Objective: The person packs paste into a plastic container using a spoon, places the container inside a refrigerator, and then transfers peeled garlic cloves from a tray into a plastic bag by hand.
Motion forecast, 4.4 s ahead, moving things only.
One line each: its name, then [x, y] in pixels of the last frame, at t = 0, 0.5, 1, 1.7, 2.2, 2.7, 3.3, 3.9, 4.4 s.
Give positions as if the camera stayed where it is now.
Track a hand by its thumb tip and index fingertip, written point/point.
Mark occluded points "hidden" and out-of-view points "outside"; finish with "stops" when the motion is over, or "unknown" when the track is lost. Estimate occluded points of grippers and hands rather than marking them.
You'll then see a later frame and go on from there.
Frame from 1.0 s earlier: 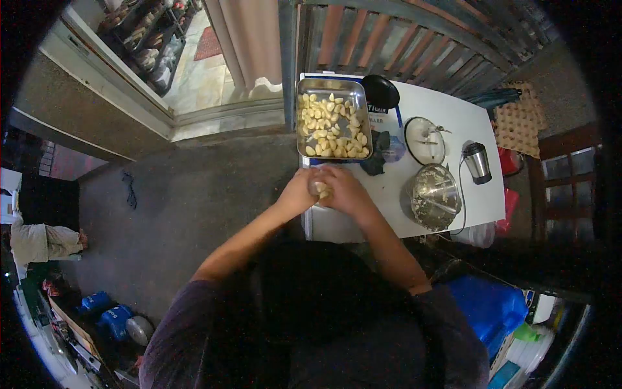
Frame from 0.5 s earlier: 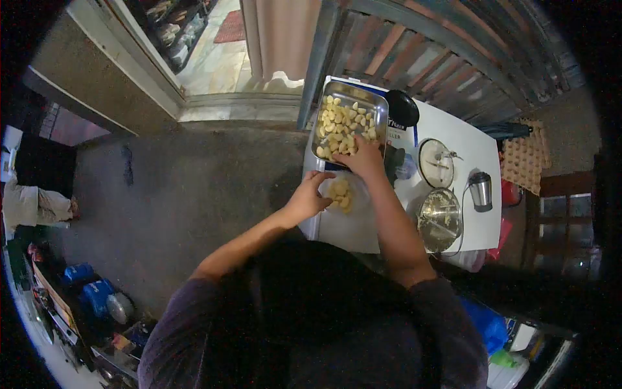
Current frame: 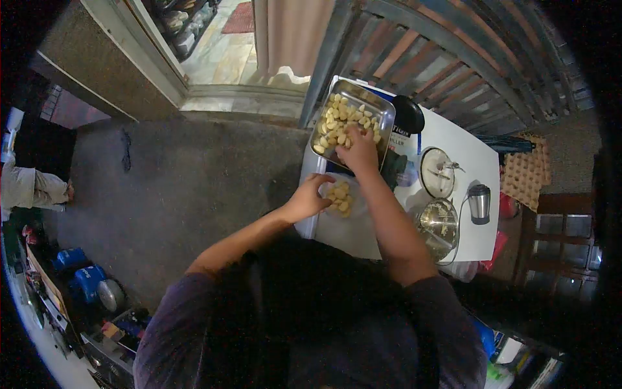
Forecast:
clear plastic bag of garlic: [338, 196] [340, 199] [333, 196] [340, 194] [341, 193] [341, 193] [347, 202] [347, 203] [363, 203]
handful of peeled garlic cloves: [348, 138] [357, 134] [338, 193] hidden hidden hidden hidden hidden hidden
handful of peeled garlic cloves: hidden hidden hidden [335, 113] [342, 117] [360, 153] hidden hidden hidden
left hand: [329, 202]/[334, 181] [327, 204]/[334, 184] [331, 203]/[333, 173] [328, 205]/[333, 175] [330, 204]/[333, 173] [329, 204]/[333, 173] [326, 209]/[342, 179] [323, 206]/[340, 190] [334, 177]/[357, 180]
right hand: [337, 149]/[347, 128] [351, 137]/[353, 129] [334, 198]/[332, 185] [323, 126]/[335, 100] [335, 122]/[339, 108] [351, 153]/[350, 151] [357, 255]/[358, 243] [348, 232]/[349, 225] [381, 224]/[390, 218]

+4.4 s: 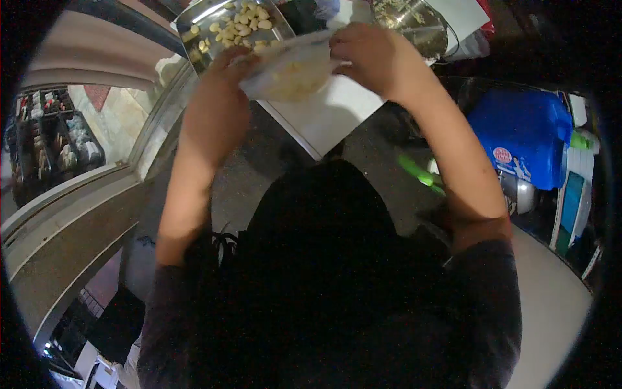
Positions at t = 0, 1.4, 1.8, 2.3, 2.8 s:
clear plastic bag of garlic: [292, 72] hidden hidden hidden [317, 100]
left hand: [232, 89]/[256, 62] [301, 150]/[284, 146] [304, 152]/[292, 148] [316, 158]/[309, 153] [311, 158]/[304, 150]
right hand: [340, 69]/[341, 53] [353, 114]/[355, 112] [356, 104]/[358, 103] [359, 102]/[362, 102] [352, 119]/[355, 120]

